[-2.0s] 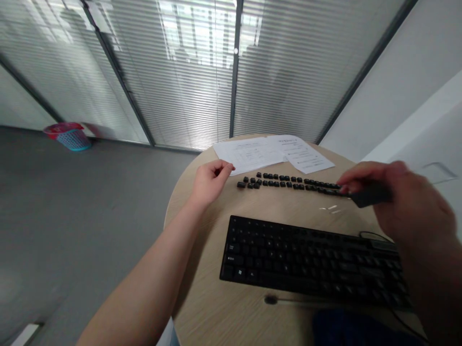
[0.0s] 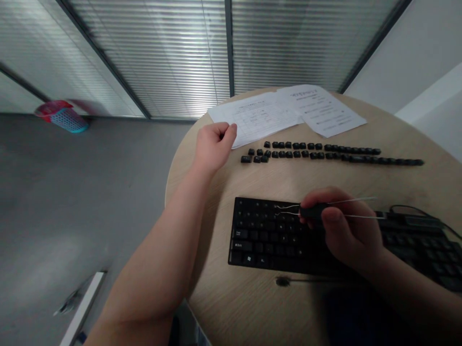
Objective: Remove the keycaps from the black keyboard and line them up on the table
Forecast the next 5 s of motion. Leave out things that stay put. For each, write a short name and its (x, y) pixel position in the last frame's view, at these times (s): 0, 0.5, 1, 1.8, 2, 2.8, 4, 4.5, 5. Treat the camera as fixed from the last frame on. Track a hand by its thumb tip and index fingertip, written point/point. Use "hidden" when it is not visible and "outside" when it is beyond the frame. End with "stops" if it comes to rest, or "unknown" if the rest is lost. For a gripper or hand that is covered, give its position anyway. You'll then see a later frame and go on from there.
wire keycap puller with black handle: (313, 210) (310, 221) (301, 230) (301, 211) (295, 221) (294, 223) (294, 225) (302, 220) (299, 221)
left hand: (234, 126)/(222, 145) (235, 128)/(224, 146) (242, 132)/(230, 149) (245, 133)/(232, 151) (244, 133)/(232, 150) (244, 133)/(231, 149) (269, 203)/(254, 207) (276, 198)/(260, 201) (275, 192)/(262, 198)
right hand: (315, 209)/(300, 210) (303, 218)/(294, 219) (292, 226)/(288, 231) (291, 219)/(288, 213) (290, 225)/(285, 221) (287, 222)/(283, 228) (289, 223)/(284, 229) (300, 214)/(291, 222) (295, 218)/(289, 227)

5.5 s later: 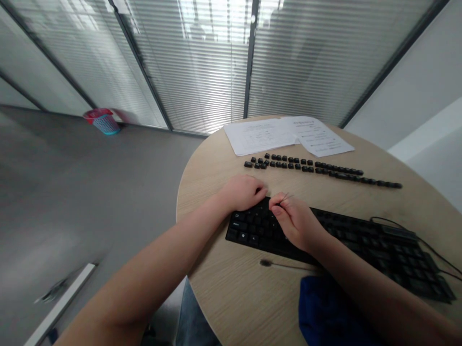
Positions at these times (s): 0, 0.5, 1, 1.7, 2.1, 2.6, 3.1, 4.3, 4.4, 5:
wire keycap puller with black handle: (278, 205) (281, 204) (296, 199) (298, 194) (299, 195) (295, 199) (293, 201) (290, 195) (290, 195) (292, 199)
black keycap: hidden hidden (273, 207) (273, 191) (271, 188) (265, 187) (262, 188) stops
left hand: (267, 191)/(257, 198) (265, 191)/(256, 198) (265, 190)/(255, 198) (264, 184)/(270, 179) (267, 194)/(274, 191) (265, 194)/(264, 189) (260, 194)/(260, 190) (258, 191)/(264, 197) (257, 191)/(264, 196) (261, 195)/(272, 192)
right hand: (271, 206)/(270, 214) (277, 204)/(272, 211) (293, 196)/(284, 203) (304, 191)/(292, 192) (309, 193)/(294, 192) (298, 205)/(287, 197) (296, 206)/(284, 201) (270, 192)/(255, 186) (269, 192)/(255, 188) (265, 195)/(256, 192)

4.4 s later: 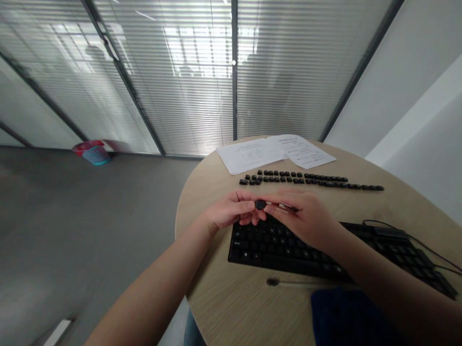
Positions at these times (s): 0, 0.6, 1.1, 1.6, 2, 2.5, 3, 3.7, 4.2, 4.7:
black keycap: (261, 205) (262, 206) (261, 206) (261, 208) (260, 209) (262, 208) (272, 182) (264, 181) (263, 181) (259, 183)
left hand: (257, 206)/(264, 211) (260, 210)/(270, 206) (261, 209)/(272, 206) (259, 211)/(271, 207) (259, 211)/(270, 211) (262, 210)/(266, 214) (244, 176)/(246, 187) (241, 175)/(242, 188) stops
right hand: (267, 206)/(254, 204) (264, 210)/(256, 207) (268, 208)/(256, 210) (267, 210)/(264, 220) (266, 213)/(273, 227) (265, 213)/(264, 219) (272, 186)/(270, 183) (264, 185)/(262, 181) (261, 184)/(258, 179) (261, 178)/(260, 179)

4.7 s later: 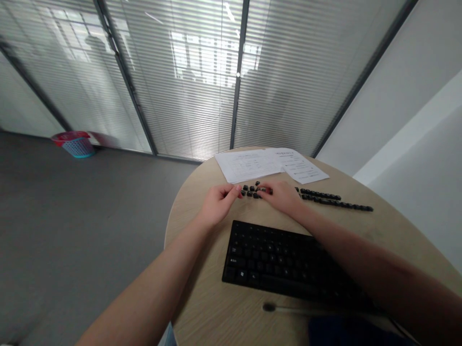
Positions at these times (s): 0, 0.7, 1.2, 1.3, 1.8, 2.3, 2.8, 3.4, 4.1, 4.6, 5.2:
wire keycap puller with black handle: hidden (364, 254) (358, 279) (362, 282) (361, 275) (357, 263) (340, 272) (294, 238) (290, 237) (295, 236) (291, 238)
left hand: (243, 186)/(241, 200) (248, 200)/(243, 213) (256, 196)/(261, 194) (256, 195)/(261, 191) (255, 197)/(260, 195) (257, 181)/(260, 182) (270, 223)/(263, 225) (272, 233)/(267, 231) (273, 232)/(268, 230) (269, 239)/(270, 235) (267, 241)/(271, 234)
right hand: (260, 190)/(259, 191) (355, 248)/(344, 253) (350, 278)/(336, 269) (354, 281)/(343, 271) (351, 277)/(344, 265) (350, 268)/(344, 257) (327, 271)/(323, 269) (287, 238)/(284, 242) (281, 238)/(279, 245) stops

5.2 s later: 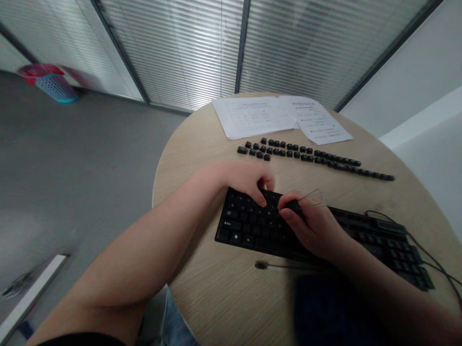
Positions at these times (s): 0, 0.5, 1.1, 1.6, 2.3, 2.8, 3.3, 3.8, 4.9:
wire keycap puller with black handle: (292, 206) (289, 209) (320, 198) (316, 200) (320, 214) (308, 203) hidden hidden (305, 206)
black keycap: hidden hidden (282, 204) (282, 190) (272, 165) (285, 194) (290, 163) (273, 157) (279, 160)
left hand: (263, 205)/(268, 198) (263, 206)/(267, 198) (262, 205)/(267, 198) (277, 197)/(282, 194) (273, 179)/(277, 172) (284, 204)/(286, 201) (277, 164)/(274, 169) (259, 137)/(253, 151) (259, 183)/(254, 183)
right hand: (280, 207)/(277, 211) (275, 211)/(276, 215) (298, 199)/(296, 202) (301, 199)/(299, 195) (321, 214)/(302, 213) (291, 199)/(280, 189) (288, 170)/(285, 164) (273, 160)/(270, 157) (305, 189)/(301, 204)

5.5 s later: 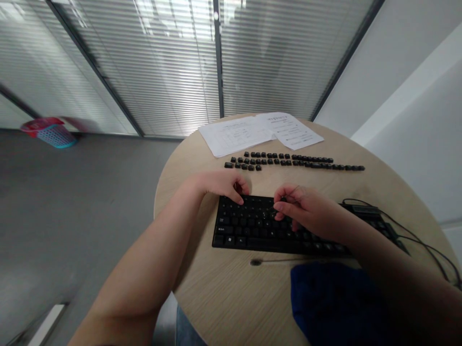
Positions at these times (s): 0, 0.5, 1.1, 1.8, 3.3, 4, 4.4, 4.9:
wire keycap puller with black handle: (282, 202) (282, 200) (278, 201) (276, 208) (297, 198) (300, 202) hidden hidden
left hand: (241, 205)/(246, 201) (241, 205)/(247, 202) (242, 204)/(247, 203) (242, 204)/(246, 203) (262, 200)/(270, 195) (263, 194)/(262, 192) (265, 199)/(270, 198) (265, 191)/(271, 190)
right hand: (271, 206)/(277, 209) (268, 201)/(276, 210) (264, 203)/(271, 212) (265, 214)/(267, 217) (291, 196)/(285, 196) (298, 200)/(288, 202) (275, 200)/(262, 192) (274, 191)/(268, 187)

